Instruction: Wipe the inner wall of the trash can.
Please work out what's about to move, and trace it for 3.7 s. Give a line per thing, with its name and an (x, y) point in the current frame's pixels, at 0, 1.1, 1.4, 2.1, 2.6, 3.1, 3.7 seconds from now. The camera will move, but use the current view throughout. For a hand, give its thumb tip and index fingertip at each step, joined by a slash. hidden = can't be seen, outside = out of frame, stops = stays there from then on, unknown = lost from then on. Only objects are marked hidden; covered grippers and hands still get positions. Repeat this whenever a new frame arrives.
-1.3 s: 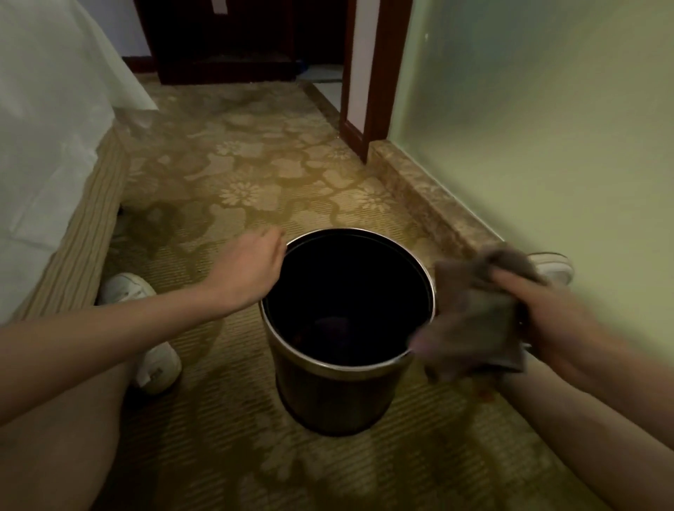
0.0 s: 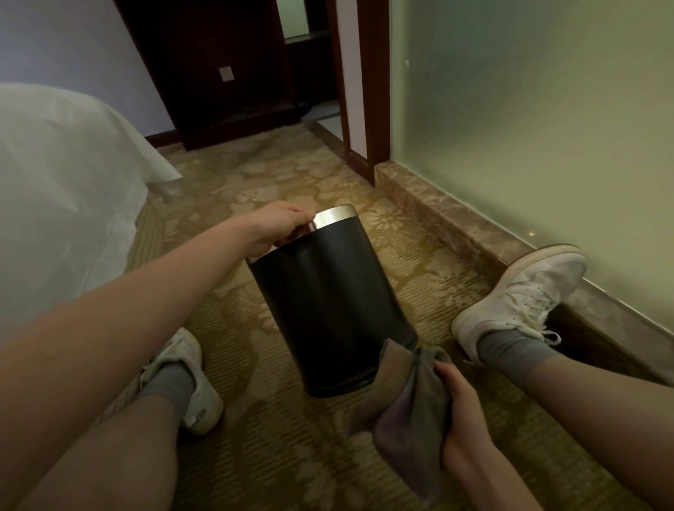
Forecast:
black trash can with metal rim: (331, 300) (344, 302) (339, 289) (337, 305) (334, 340) (335, 298) (328, 294)
grey-purple cleaning cloth: (405, 413) (386, 418) (378, 397) (451, 422) hidden (463, 287) (423, 328)
left hand: (312, 216)/(318, 229) (346, 226)/(330, 247) (382, 236)/(352, 254) (370, 292)/(348, 288) (340, 229)/(337, 230) (326, 322)/(330, 306) (344, 281)/(336, 284)
right hand: (428, 359)/(405, 359) (394, 369)/(382, 372) (380, 355)/(368, 361) (429, 373)/(425, 381) (479, 146)/(478, 106) (452, 270)/(457, 251) (425, 234)/(424, 227)

